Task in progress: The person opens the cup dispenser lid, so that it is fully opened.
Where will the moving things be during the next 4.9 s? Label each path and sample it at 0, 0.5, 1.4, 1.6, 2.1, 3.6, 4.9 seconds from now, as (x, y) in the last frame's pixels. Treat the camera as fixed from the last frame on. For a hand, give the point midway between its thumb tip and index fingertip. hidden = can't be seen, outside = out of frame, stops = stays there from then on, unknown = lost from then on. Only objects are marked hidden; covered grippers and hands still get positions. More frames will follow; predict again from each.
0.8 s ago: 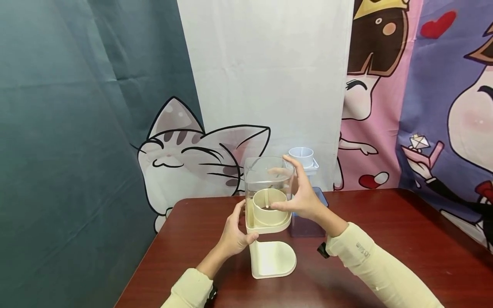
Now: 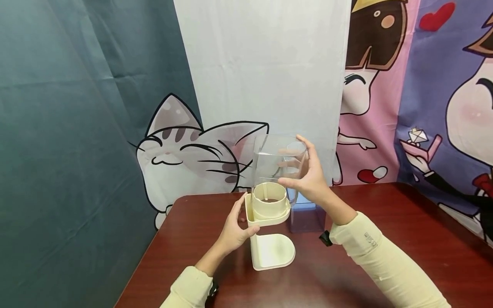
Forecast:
clear plastic dispenser lid: (279, 169) (289, 171) (299, 183) (299, 187) (296, 201) (272, 223) (263, 215)
cream cup dispenser base: (268, 224) (268, 223) (258, 220) (256, 219) (254, 216) (255, 197) (257, 178)
left hand: (252, 210) (250, 210) (237, 205) (233, 205) (232, 199) (245, 183) (245, 166)
right hand: (286, 158) (299, 158) (311, 170) (312, 174) (306, 191) (277, 212) (264, 204)

